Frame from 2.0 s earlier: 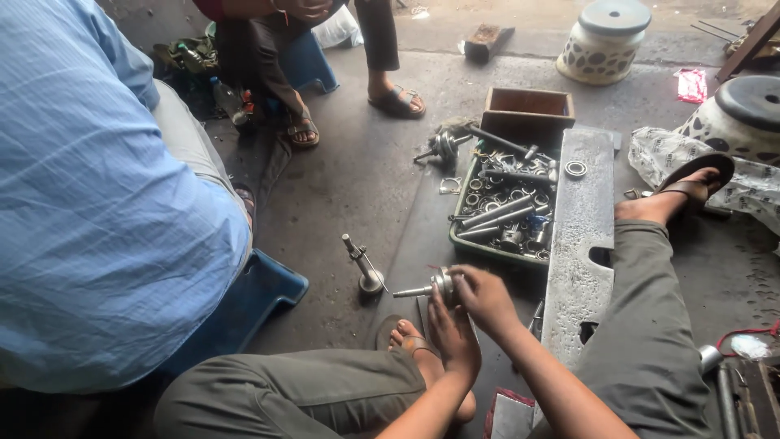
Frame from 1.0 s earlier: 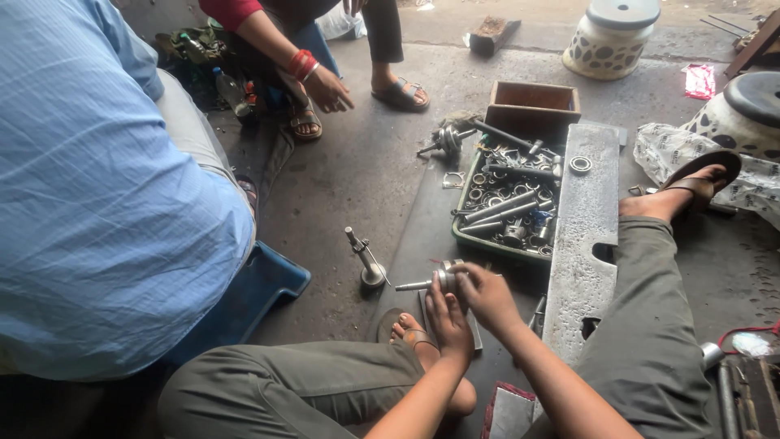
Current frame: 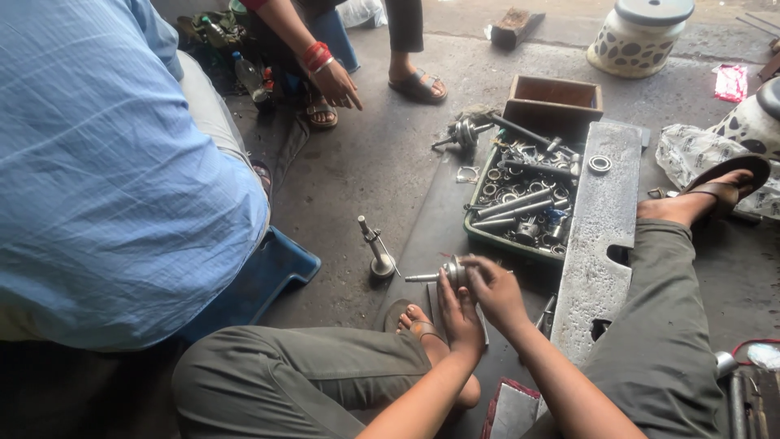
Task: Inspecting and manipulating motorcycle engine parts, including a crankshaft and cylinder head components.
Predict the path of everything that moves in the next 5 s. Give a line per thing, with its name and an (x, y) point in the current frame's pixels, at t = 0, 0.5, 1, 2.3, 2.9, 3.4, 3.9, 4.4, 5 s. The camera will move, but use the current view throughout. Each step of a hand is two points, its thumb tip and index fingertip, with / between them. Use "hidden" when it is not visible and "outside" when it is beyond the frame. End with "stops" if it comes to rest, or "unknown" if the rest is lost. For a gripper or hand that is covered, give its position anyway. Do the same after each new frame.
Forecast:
left hand: (465, 290)/(442, 272) (465, 289)/(441, 270) (465, 289)/(443, 269) (458, 282)/(443, 263) (453, 270)/(447, 254) (462, 284)/(440, 268) (460, 284)/(443, 267) stops

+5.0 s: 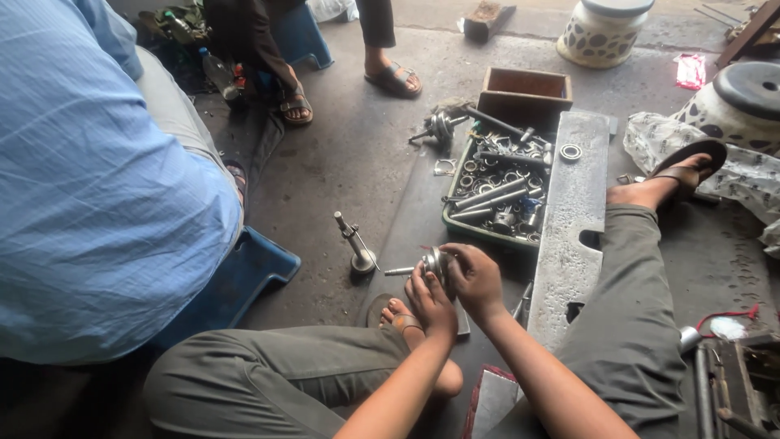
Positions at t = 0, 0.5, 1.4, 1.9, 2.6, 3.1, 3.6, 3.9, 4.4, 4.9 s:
left hand: (431, 274)/(420, 263) (429, 273)/(421, 270) (433, 273)/(423, 272) (434, 273)/(423, 267) (438, 281)/(420, 262) (441, 283)/(419, 263) (434, 271)/(424, 254) (431, 275)/(422, 256) (433, 274)/(420, 256) (432, 267)/(407, 252)

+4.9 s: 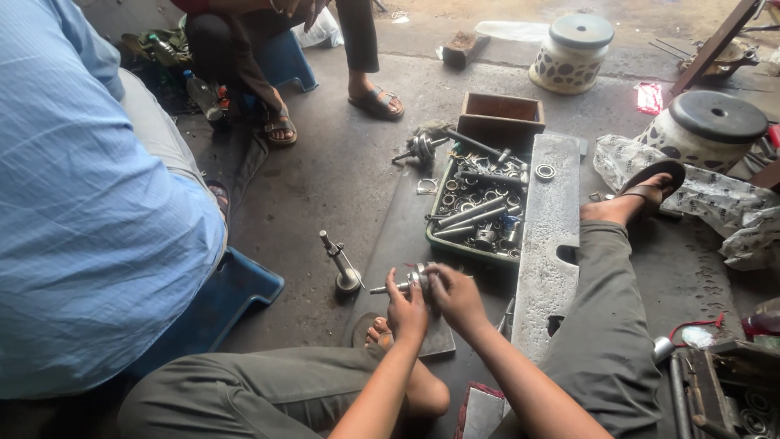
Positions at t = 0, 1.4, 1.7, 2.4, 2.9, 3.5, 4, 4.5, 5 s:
left hand: (417, 283)/(392, 268) (421, 280)/(379, 269) (424, 281)/(383, 268) (426, 282)/(389, 268) (427, 284)/(392, 268) (430, 285)/(394, 268) (431, 287)/(408, 270) stops

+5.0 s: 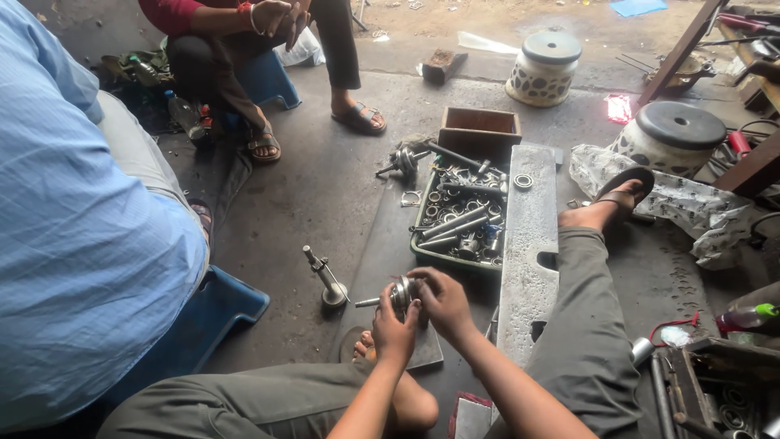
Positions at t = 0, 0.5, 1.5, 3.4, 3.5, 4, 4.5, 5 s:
steel motorcycle crankshaft: (403, 294) (403, 298) (420, 287) (473, 249) (469, 248) outside outside outside
left hand: (418, 301)/(392, 283) (417, 302)/(393, 285) (402, 275)/(397, 271) (451, 264)/(453, 239) (446, 260)/(448, 238) outside outside outside
right hand: (418, 282)/(412, 276) (417, 288)/(410, 282) (439, 283)/(436, 280) unknown

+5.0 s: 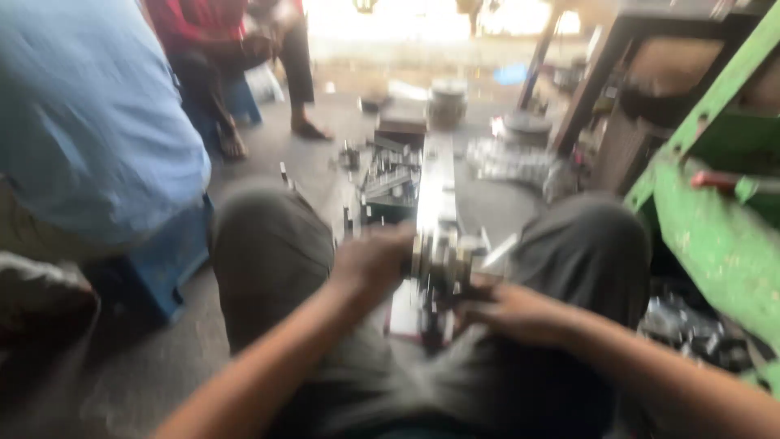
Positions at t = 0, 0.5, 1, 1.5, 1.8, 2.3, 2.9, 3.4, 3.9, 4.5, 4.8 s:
steel motorcycle crankshaft: (439, 262) (447, 292) (452, 227) (447, 231) (434, 221) (405, 226) (421, 225) (414, 241) (426, 235) (453, 229) (439, 201)
left hand: (410, 249)/(405, 243) (416, 284)/(416, 276) (459, 263)/(452, 235) (439, 257)/(441, 226) (424, 246)/(445, 238) (377, 227)/(415, 250) (424, 259)/(436, 241) (442, 270)/(428, 232) (451, 261)/(422, 226) (454, 230)/(434, 214) (435, 198)/(422, 191)
right hand: (453, 302)/(439, 294) (480, 267)/(458, 261) (488, 220)/(465, 184) (448, 263)/(453, 203) (463, 219)/(457, 204) (437, 212)/(440, 200) (466, 202)/(456, 200) (450, 217)/(448, 216) (446, 271)/(450, 241) (470, 173)/(464, 181) (460, 190)/(453, 205)

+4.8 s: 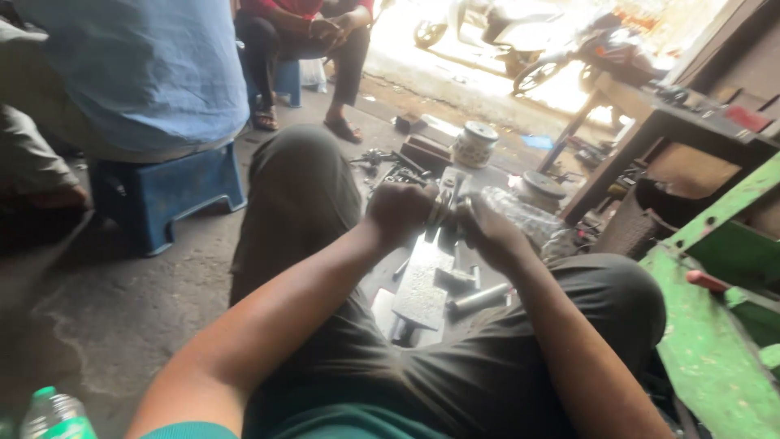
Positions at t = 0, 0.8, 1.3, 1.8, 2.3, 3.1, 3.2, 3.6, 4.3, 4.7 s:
steel motorcycle crankshaft: (446, 210) (462, 204) stops
left hand: (442, 206)/(431, 197) (456, 199)/(458, 199) (456, 232)/(470, 220) (458, 232)/(466, 221) (454, 224)/(458, 224) (455, 226)/(461, 219) (454, 225)/(463, 215) (454, 227)/(460, 215) stops
right hand: (470, 201)/(458, 217) (502, 187)/(471, 214) (484, 193)/(476, 203) (488, 190)/(472, 218) (484, 191)/(472, 211) stops

